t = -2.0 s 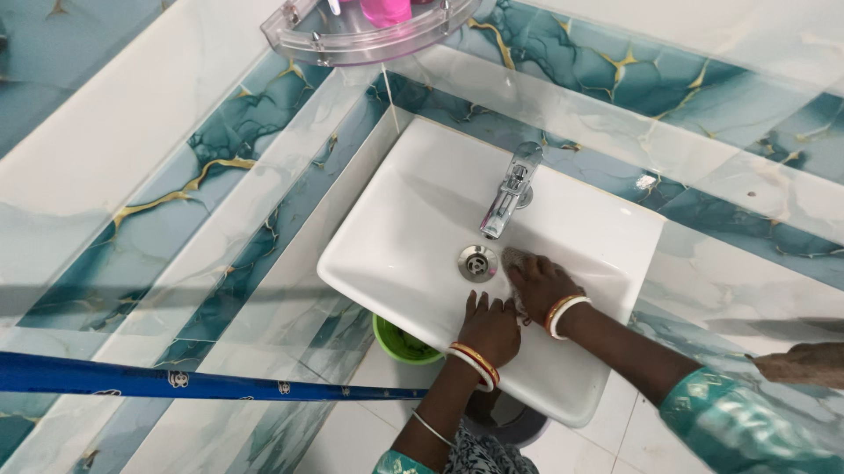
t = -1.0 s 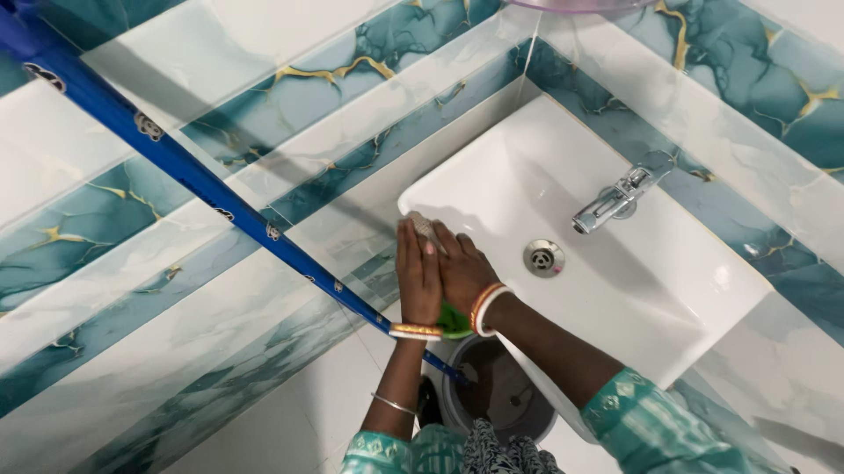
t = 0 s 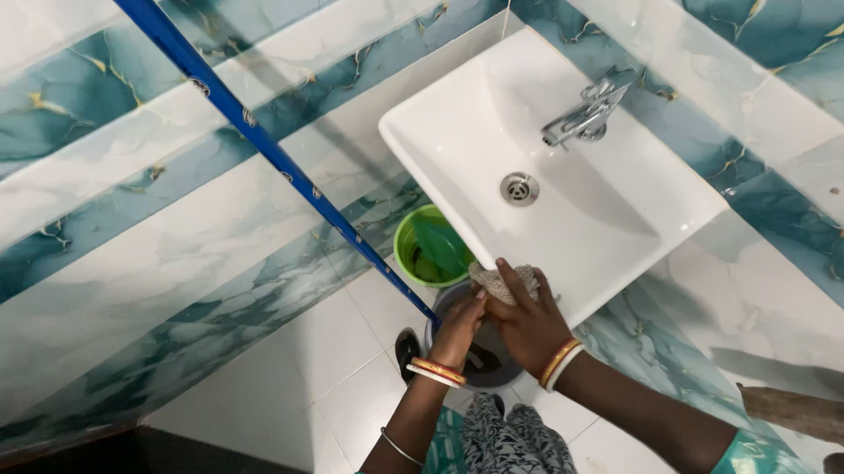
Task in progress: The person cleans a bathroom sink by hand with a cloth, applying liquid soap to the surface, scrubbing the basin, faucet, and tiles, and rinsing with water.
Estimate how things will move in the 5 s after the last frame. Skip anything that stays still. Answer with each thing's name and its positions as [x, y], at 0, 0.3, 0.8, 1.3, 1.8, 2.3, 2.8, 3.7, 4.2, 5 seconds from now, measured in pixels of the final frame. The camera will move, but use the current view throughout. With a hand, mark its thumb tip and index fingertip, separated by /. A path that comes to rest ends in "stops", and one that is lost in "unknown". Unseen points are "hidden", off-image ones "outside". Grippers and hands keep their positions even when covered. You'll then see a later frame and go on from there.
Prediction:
beige mesh cleaning cloth: [504, 280] [504, 261] [404, 151] [498, 294] [415, 184] [393, 176] [487, 298] [653, 260] [665, 258] [683, 256]
left hand: [471, 289]/[487, 291] [438, 294]/[437, 279] [364, 205]/[390, 191] [472, 313]/[489, 300] [416, 213]/[387, 193] [387, 218]/[408, 208] [481, 328]/[464, 288] [623, 305]/[655, 260] [620, 363]/[630, 304] [663, 312]/[693, 252]
right hand: [493, 322]/[481, 301] [474, 302]/[472, 295] [391, 208]/[390, 194] [511, 358]/[508, 350] [418, 236]/[411, 225] [394, 230]/[388, 219] [501, 348]/[474, 326] [605, 293]/[619, 269] [554, 308]/[595, 289] [632, 277]/[659, 254]

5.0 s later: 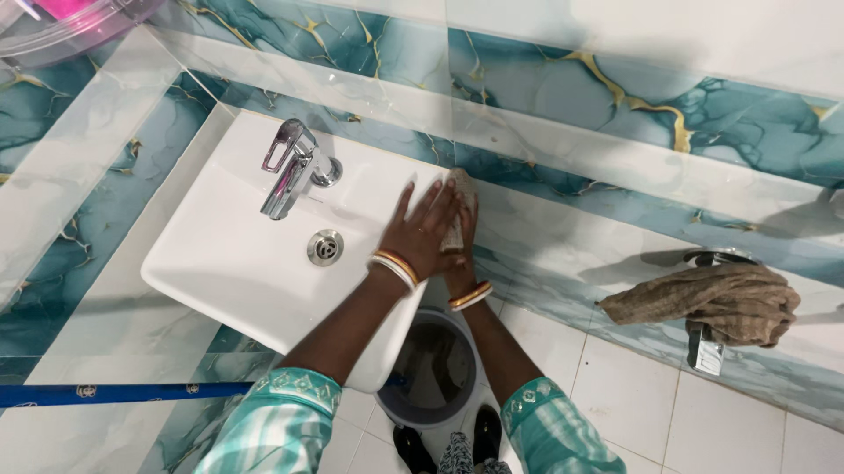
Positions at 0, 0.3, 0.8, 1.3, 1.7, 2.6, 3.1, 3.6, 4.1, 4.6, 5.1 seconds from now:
beige mesh cleaning cloth: [460, 204] [444, 255] [433, 224] [421, 191] [387, 318] [426, 229] [400, 262] [237, 215] [205, 231] [269, 187] [267, 185]
left hand: [462, 261]/[455, 201] [442, 321]/[441, 269] [426, 287]/[442, 237] [444, 229]/[402, 188] [424, 354]/[380, 305] [459, 278]/[400, 237] [379, 292]/[374, 280] [283, 243]/[271, 239] [249, 263]/[216, 233] [286, 229]/[272, 200] [302, 219]/[274, 185]
right hand: [439, 241]/[455, 209] [417, 315]/[431, 281] [407, 308]/[433, 270] [401, 230]/[397, 196] [374, 366]/[378, 341] [421, 279]/[406, 255] [370, 321]/[370, 310] [320, 286]/[308, 279] [230, 272]/[218, 263] [291, 238]/[280, 208] [285, 235]/[277, 204]

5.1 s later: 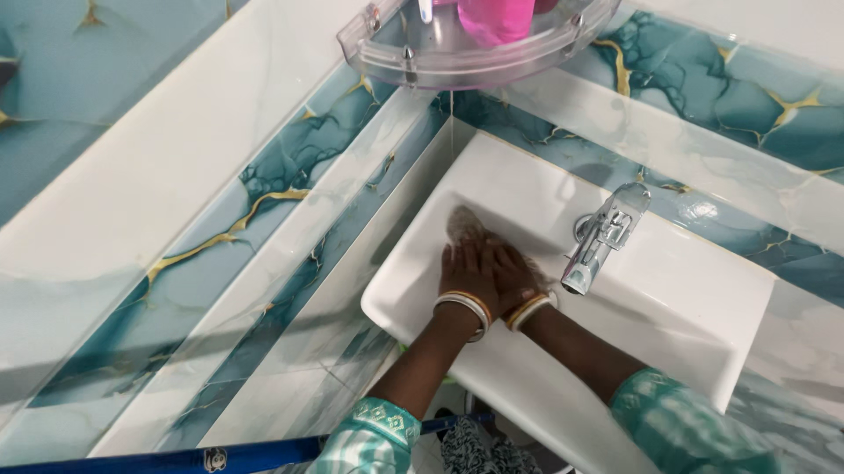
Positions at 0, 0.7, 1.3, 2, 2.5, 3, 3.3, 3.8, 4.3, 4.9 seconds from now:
beige mesh cleaning cloth: [471, 229] [529, 166] [428, 262] [427, 192] [422, 197] [436, 166] [444, 148] [436, 186] [432, 239] [428, 331]
left hand: [526, 288]/[484, 233] [556, 224]/[525, 171] [419, 204]/[399, 192] [445, 219]/[418, 198] [429, 209]/[405, 197] [416, 171]/[413, 172] [416, 168]/[415, 169] [431, 191]/[425, 178] [412, 216]/[396, 223] [446, 291]/[410, 253]
right hand: [477, 290]/[471, 249] [487, 247]/[488, 221] [412, 248]/[404, 234] [429, 210]/[422, 195] [427, 221]/[419, 210] [414, 232]/[418, 215] [424, 205]/[426, 185] [411, 225]/[405, 200] [376, 247]/[379, 226] [408, 391]/[393, 382]

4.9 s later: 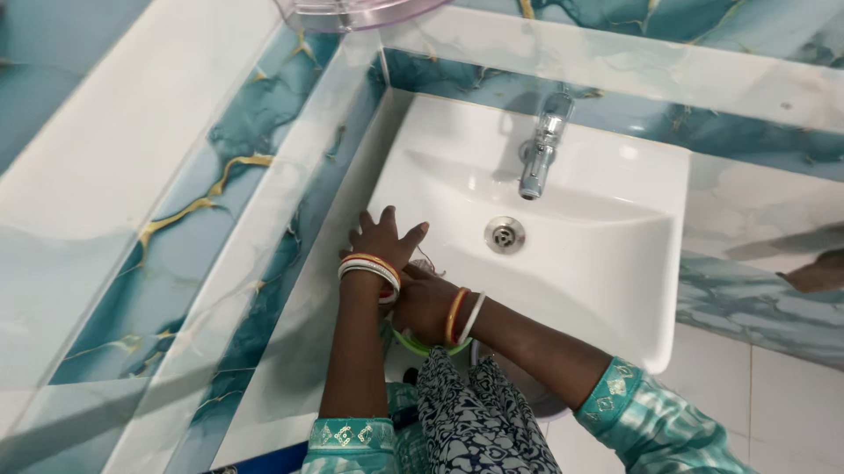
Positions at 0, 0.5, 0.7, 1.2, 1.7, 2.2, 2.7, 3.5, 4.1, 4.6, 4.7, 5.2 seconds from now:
beige mesh cleaning cloth: [419, 270] [575, 355] [576, 339] [612, 314] [628, 295] [528, 296] [605, 246] [618, 210] [595, 149] [641, 148] [600, 137] [711, 169]
left hand: [427, 228]/[388, 209] [571, 275]/[564, 244] [563, 291]/[558, 264] [567, 296]/[565, 278] [586, 304]/[559, 278] [514, 284]/[496, 271] [622, 268]/[586, 241] [703, 251]/[621, 206] [650, 194]/[598, 160] [704, 191]/[654, 154] [678, 166]/[624, 143] [797, 227]/[744, 170]
right hand: [414, 327]/[399, 324] [624, 383]/[593, 381] [588, 371]/[556, 353] [579, 360]/[571, 317] [611, 331]/[600, 310] [489, 328]/[481, 307] [607, 288]/[596, 259] [647, 244]/[624, 227] [600, 204]/[590, 165] [638, 196]/[631, 160] [606, 182]/[595, 151] [689, 223]/[687, 189]

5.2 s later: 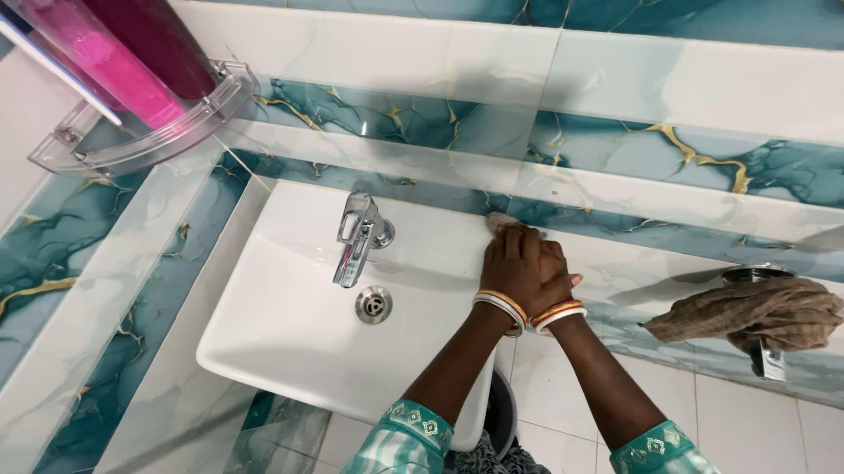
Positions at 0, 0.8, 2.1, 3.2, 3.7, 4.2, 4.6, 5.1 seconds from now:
beige mesh cleaning cloth: [502, 225] [526, 228] [442, 237] [400, 229] [378, 217] [361, 226] [333, 262] [344, 250]
left hand: [572, 278]/[527, 226] [559, 315]/[539, 256] [485, 283]/[448, 236] [444, 285]/[397, 235] [380, 296]/[375, 244] [334, 241]/[349, 228] [333, 231]/[343, 210] [325, 259]/[341, 231]
right hand: [495, 275]/[493, 243] [506, 296]/[503, 269] [446, 283]/[437, 238] [413, 262]/[394, 240] [380, 247]/[381, 199] [352, 278]/[341, 235] [338, 283]/[321, 248] [344, 294]/[330, 259]

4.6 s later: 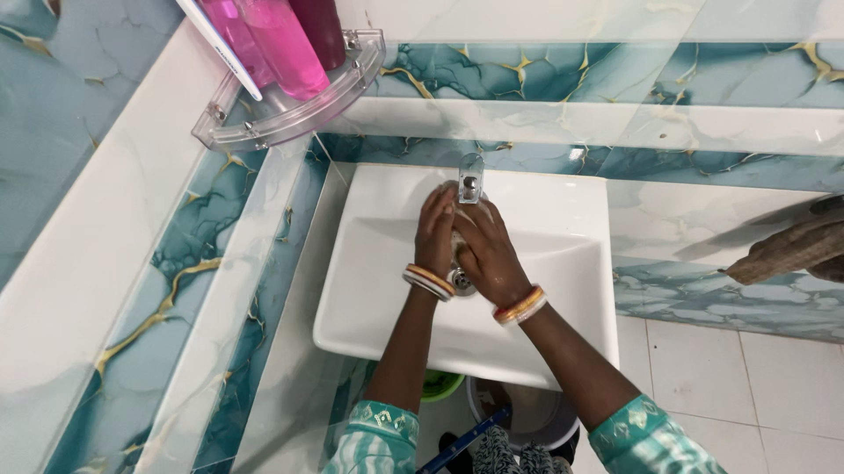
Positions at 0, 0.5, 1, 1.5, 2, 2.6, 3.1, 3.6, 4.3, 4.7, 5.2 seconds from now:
beige mesh cleaning cloth: [462, 230] [464, 221] [480, 230] [477, 233] [465, 213] [462, 216] [456, 151] [474, 218] [465, 272] [478, 275] [478, 275]
left hand: [443, 206]/[444, 187] [448, 231]/[447, 206] [453, 237]/[441, 214] [425, 201]/[446, 198] [483, 225]/[458, 197] [450, 209]/[450, 192] [442, 169]/[451, 156] [453, 204]/[454, 191] [421, 230]/[435, 222] [452, 214]/[461, 202] [448, 245]/[463, 244]
right hand: [467, 252]/[449, 217] [462, 266]/[451, 231] [462, 264]/[453, 233] [436, 239]/[437, 207] [452, 266]/[461, 223] [443, 258]/[446, 214] [460, 201]/[455, 158] [476, 239]/[485, 205] [480, 279]/[463, 253] [455, 192]/[457, 158] [464, 245]/[453, 251]

